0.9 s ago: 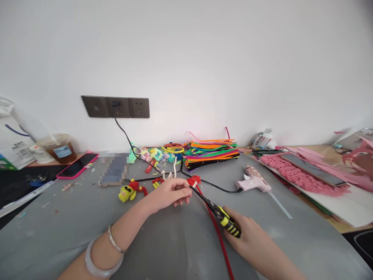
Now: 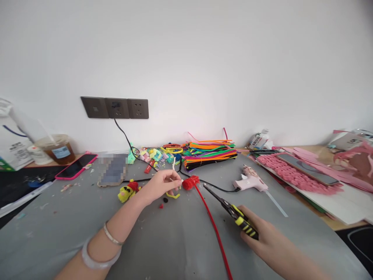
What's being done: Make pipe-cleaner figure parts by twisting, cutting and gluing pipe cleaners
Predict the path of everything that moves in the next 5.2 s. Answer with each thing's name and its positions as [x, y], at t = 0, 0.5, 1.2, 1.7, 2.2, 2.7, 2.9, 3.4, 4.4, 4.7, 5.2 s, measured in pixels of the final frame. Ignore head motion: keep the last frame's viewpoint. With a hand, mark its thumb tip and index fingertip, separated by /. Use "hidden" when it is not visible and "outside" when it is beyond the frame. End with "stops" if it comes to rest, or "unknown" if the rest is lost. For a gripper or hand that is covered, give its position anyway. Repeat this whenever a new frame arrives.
yellow and black pliers: [235, 212] [224, 217] [219, 175] [206, 151] [207, 155] stops
small beige pipe-cleaner piece: [182, 181] [188, 190] [185, 184] [183, 183] [178, 171] [183, 164] [182, 165] [179, 169] stops
left hand: [186, 182]/[181, 186] [191, 191]/[185, 192] [189, 185]/[182, 182] [187, 184]/[180, 183] [180, 172]/[172, 174] [179, 168]/[175, 172] [179, 166]/[177, 173] [180, 170]/[178, 175] [181, 175]/[181, 176] [180, 169]/[179, 176] [180, 169]/[177, 176]
right hand: [242, 229]/[230, 214] [230, 232]/[215, 217] [231, 185]/[225, 171] [205, 154]/[203, 150] [183, 160]/[182, 163] [183, 163]/[183, 166] [184, 164]/[185, 168] [180, 168]/[182, 172] [184, 168]/[183, 172] [183, 169]/[180, 172] [180, 173]/[177, 171]

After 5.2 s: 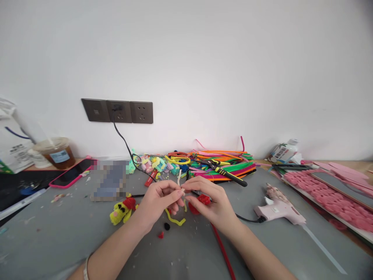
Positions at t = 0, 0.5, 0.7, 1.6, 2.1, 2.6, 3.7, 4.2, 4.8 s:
small beige pipe-cleaner piece: [184, 195] [186, 196] [186, 195] [182, 215] stops
small beige pipe-cleaner piece: hidden hidden hidden [182, 182] [184, 191] [185, 190] [186, 191] [186, 193] [182, 195]
left hand: [187, 190]/[183, 197] [187, 191]/[184, 200] [186, 190]/[183, 198] [179, 181]/[180, 182] [185, 190]/[186, 199] [185, 192]/[184, 194] [185, 193]/[185, 197] [185, 196]/[186, 200] [186, 189]/[182, 198]
right hand: [187, 195]/[183, 192] [186, 196]/[186, 196] [189, 194]/[187, 198] [183, 214]/[183, 213] [184, 194]/[186, 195] [189, 188]/[191, 193] [189, 188]/[190, 195] [190, 189]/[192, 197] [185, 197]/[184, 193]

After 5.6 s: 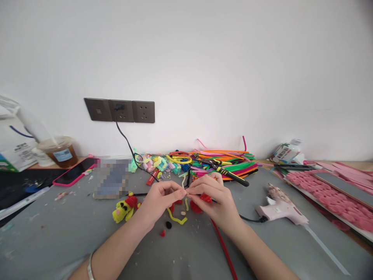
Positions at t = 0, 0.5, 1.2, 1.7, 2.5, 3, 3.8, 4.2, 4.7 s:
red coiled pipe-cleaner piece: [199, 204] [199, 204] [199, 204] [199, 204] [199, 204] [199, 204] [185, 177] [178, 174] [178, 173]
small beige pipe-cleaner piece: [186, 193] [189, 192] [182, 206] [182, 206] [182, 209] stops
left hand: [188, 188]/[184, 198] [186, 183]/[182, 194] [178, 178]/[178, 187] [177, 178]/[178, 186] [173, 176]/[175, 184] [187, 199]/[186, 193] [177, 184]/[174, 181] [174, 182]/[168, 179] [177, 181]/[168, 178]
right hand: [189, 192]/[189, 196] [191, 189]/[193, 197] [183, 205]/[184, 208] [184, 202]/[186, 206] [188, 190]/[190, 200] [206, 172]/[200, 187] [214, 173]/[209, 189] [192, 189]/[194, 192] [193, 186]/[189, 197]

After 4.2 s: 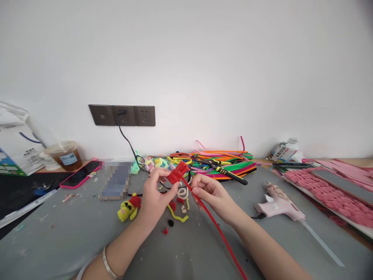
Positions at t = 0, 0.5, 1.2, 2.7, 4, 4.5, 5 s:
red coiled pipe-cleaner piece: [178, 173] [178, 172] [186, 177] [184, 185] [191, 202] [185, 189] [184, 179]
left hand: [175, 182]/[170, 178] [178, 181]/[170, 178] [182, 180]/[177, 183] [182, 189]/[178, 188] [186, 204]/[189, 199] [183, 195]/[182, 191] [181, 184]/[177, 183]
right hand: [192, 187]/[195, 191] [193, 184]/[190, 195] [194, 183]/[193, 191] [193, 185]/[196, 191] [195, 193]/[202, 196] [195, 183]/[195, 190] [192, 185]/[196, 192]

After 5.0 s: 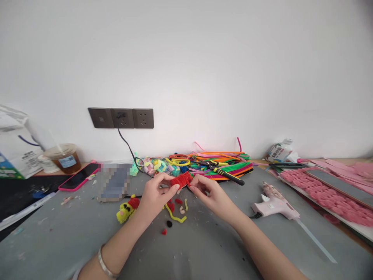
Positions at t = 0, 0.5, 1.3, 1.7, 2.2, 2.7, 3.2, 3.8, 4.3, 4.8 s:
red coiled pipe-cleaner piece: [181, 180] [187, 182] [186, 186] [187, 191] [185, 191] [187, 186] [181, 185] [182, 187] [180, 190] [180, 193]
left hand: [179, 185]/[175, 185] [181, 183]/[181, 180] [181, 181]/[187, 190] [183, 184]/[190, 196] [185, 196]/[185, 206] [187, 191]/[185, 181] [182, 192]/[185, 178] [183, 189]/[186, 181] [186, 193]/[186, 187] [187, 198]/[188, 191]
right hand: [189, 186]/[193, 193] [190, 186]/[192, 193] [191, 190]/[195, 196] [189, 195]/[204, 196] [190, 193]/[189, 182] [189, 187]/[193, 188] [189, 187]/[184, 187] [188, 187]/[191, 191] [188, 189]/[187, 179] [189, 187]/[188, 192]

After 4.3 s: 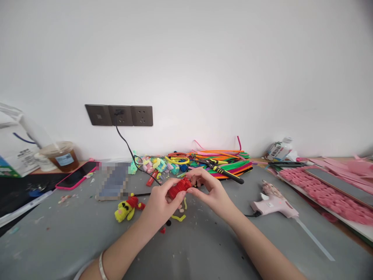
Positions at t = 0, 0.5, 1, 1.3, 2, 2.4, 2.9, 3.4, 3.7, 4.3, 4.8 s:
pink hot glue gun: [276, 202] [276, 202] [276, 202] [276, 202] [279, 203] [263, 188] [259, 180] [233, 188] [224, 197] [221, 198] [222, 199]
right hand: [187, 187]/[186, 177] [188, 186]/[187, 191] [189, 185]/[187, 189] [197, 181]/[195, 181] [253, 205]/[253, 209] [265, 210]/[258, 213] [257, 210]/[245, 198] [234, 194]/[218, 202] [222, 205]/[229, 230] [218, 206]/[212, 216] [216, 206]/[210, 213]

